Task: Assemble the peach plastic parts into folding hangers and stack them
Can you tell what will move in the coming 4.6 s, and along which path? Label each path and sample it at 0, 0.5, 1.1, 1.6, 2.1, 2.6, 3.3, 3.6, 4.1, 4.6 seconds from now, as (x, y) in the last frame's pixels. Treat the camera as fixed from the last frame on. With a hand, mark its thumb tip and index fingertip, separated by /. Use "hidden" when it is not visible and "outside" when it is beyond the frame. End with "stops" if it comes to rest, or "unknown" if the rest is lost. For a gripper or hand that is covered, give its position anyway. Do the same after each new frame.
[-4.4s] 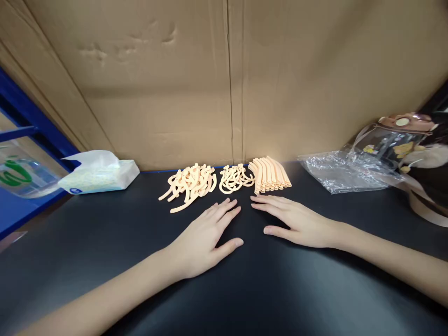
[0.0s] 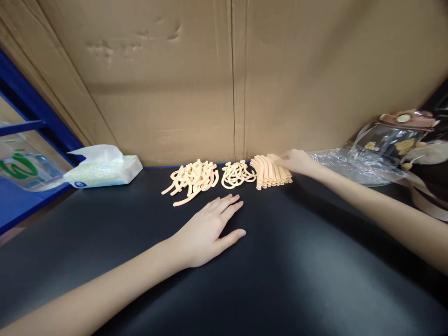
long peach hanger arm: (279, 162) (280, 155) (255, 222) (254, 229) (257, 245) (261, 248) stops
long peach hanger arm: (280, 161) (280, 152) (254, 216) (253, 224) (255, 238) stops
peach C-shaped hanger hook: hidden hidden hidden hidden hidden hidden hidden (237, 179) (253, 201) (268, 212)
left hand: (245, 232)/(244, 205) (245, 232)/(243, 202) (238, 226)/(240, 222) (237, 236)/(236, 229) (238, 251)/(239, 242) (224, 204)/(221, 207) (218, 202)/(215, 184) (216, 202)/(213, 185) (215, 203)/(213, 185) (220, 202)/(217, 186)
right hand: (275, 162)/(278, 165) (274, 153)/(272, 151) (258, 225)/(245, 219) (258, 234)/(252, 227) (259, 255)/(263, 244) (258, 216)/(256, 216) (241, 184)/(243, 183) (236, 182)/(240, 184) (263, 212)/(267, 215) (283, 216)/(284, 223)

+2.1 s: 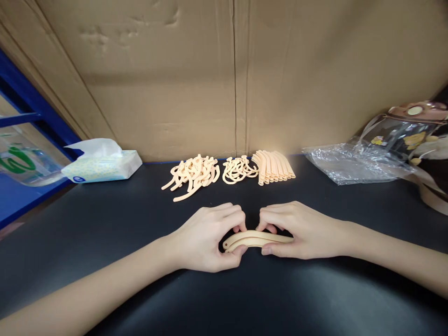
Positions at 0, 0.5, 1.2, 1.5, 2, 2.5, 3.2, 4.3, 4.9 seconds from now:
peach C-shaped hanger hook: hidden hidden hidden (239, 173) (257, 196) (272, 208) stops
small peach notched hanger extension: (190, 192) hidden hidden hidden hidden hidden (192, 194) (194, 191) (239, 207)
left hand: (241, 248)/(241, 239) (226, 199)/(223, 202) (219, 197)/(216, 179) (217, 197)/(214, 180) (216, 198)/(213, 180) (221, 198)/(218, 181) (207, 189)/(202, 177) (186, 195)/(185, 197) (230, 208)/(226, 212)
right hand: (264, 253)/(267, 241) (262, 212)/(259, 211) (243, 178)/(245, 178) (237, 177)/(242, 179) (267, 207)/(270, 211) (288, 212)/(289, 219) (294, 212)/(292, 218) (295, 209)/(289, 216) (293, 210)/(287, 215)

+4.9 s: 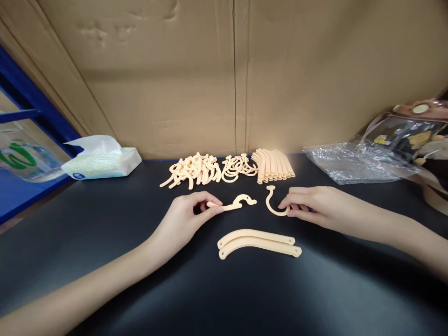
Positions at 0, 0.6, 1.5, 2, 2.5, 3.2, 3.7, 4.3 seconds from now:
small peach notched hanger extension: hidden hidden hidden (218, 182) (236, 204) stops
left hand: (225, 206)/(222, 211) (226, 203)/(218, 205) (217, 164)/(211, 161) (229, 180)/(219, 185) (236, 208)/(228, 210) (231, 207)/(240, 199) stops

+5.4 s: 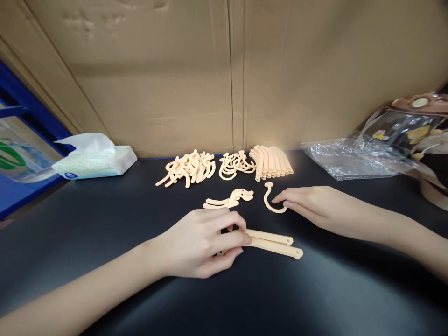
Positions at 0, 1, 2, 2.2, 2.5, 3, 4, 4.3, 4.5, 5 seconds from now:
long peach hanger arm: (260, 244) (260, 232) (261, 232) (261, 231) (262, 233) (263, 240) (210, 211) (208, 219) (211, 221) (214, 221)
long peach hanger arm: (255, 233) (251, 223) (251, 229) stops
peach C-shaped hanger hook: (268, 205) (267, 206) (268, 206) (270, 206) (284, 187) (282, 172) (277, 176) (263, 174) (260, 177) (252, 183)
left hand: (237, 246)/(249, 244) (237, 244)/(255, 233) (236, 244)/(241, 233) (237, 245)/(228, 239) (236, 244)/(229, 238) (235, 224)/(229, 221) (235, 214)/(234, 222) (228, 221)/(232, 227) (233, 220)/(229, 232) (235, 222)/(231, 231)
right hand: (289, 204)/(274, 207) (283, 192)/(266, 188) (285, 190)/(273, 192) (281, 191)/(272, 193) (277, 188)/(275, 194) (274, 184)/(278, 191) (267, 193)/(270, 178) (251, 192)/(257, 176) (247, 196)/(251, 176) (248, 203)/(246, 178)

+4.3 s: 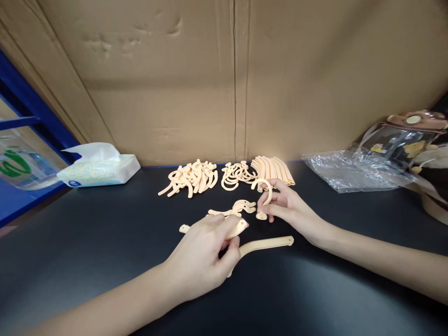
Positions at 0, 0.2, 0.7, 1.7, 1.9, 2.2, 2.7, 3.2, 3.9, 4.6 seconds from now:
long peach hanger arm: (214, 232) (217, 235) (219, 236) (216, 234) (215, 233) (215, 232) (215, 237) (215, 237) (213, 237) (202, 245)
peach C-shaped hanger hook: (270, 189) (267, 193) (259, 198) (261, 200) (262, 200) (262, 200) (265, 201) (266, 201) (267, 201) (224, 183)
left hand: (236, 236)/(240, 243) (242, 236)/(237, 248) (243, 238)/(239, 247) (243, 235)/(242, 241) (243, 233)/(242, 235) (243, 233)/(238, 239) (244, 235)/(235, 248) (243, 237)/(233, 249) (241, 235)/(236, 239) (229, 205)/(228, 212)
right hand: (259, 207)/(264, 191) (255, 211)/(258, 191) (256, 219)/(253, 193) (254, 220)/(251, 193) (254, 220)/(250, 194) (253, 220)/(248, 191) (254, 220)/(249, 192) (255, 218)/(248, 191) (255, 220)/(249, 193) (251, 251)/(252, 250)

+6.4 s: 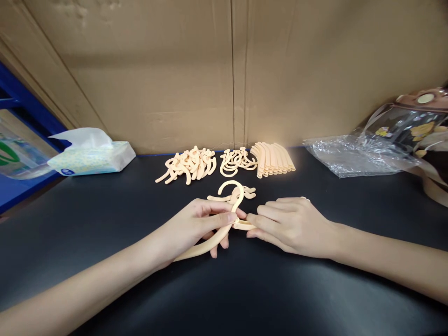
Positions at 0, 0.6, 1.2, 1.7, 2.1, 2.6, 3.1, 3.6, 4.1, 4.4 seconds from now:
long peach hanger arm: (200, 249) (203, 246) (197, 246) (195, 237) (195, 237) (195, 236) (197, 232) (196, 229) (225, 233) (245, 228)
long peach hanger arm: (270, 220) (269, 223) (270, 223) (270, 225) (270, 225) (270, 225) (271, 222) (262, 197) (265, 185) (268, 182)
peach C-shaped hanger hook: (241, 189) (243, 184) (243, 182) (248, 184) (250, 188) (253, 194) (255, 196) (254, 194) (261, 182) (269, 183)
left hand: (242, 215)/(250, 217) (244, 210)/(251, 213) (246, 237)/(244, 215) (234, 231)/(231, 220) (234, 233)/(230, 229) (237, 236)/(230, 234) (238, 235)/(229, 235) (237, 228)/(232, 224) (243, 237)/(233, 236) (242, 232)/(235, 232)
right hand: (250, 233)/(255, 224) (249, 231)/(260, 228) (248, 226)/(265, 228) (249, 229)/(269, 232) (248, 232)/(267, 232) (248, 234)/(266, 234) (256, 203)/(264, 204) (252, 217)/(245, 202) (264, 196)/(266, 202) (280, 189)/(266, 188)

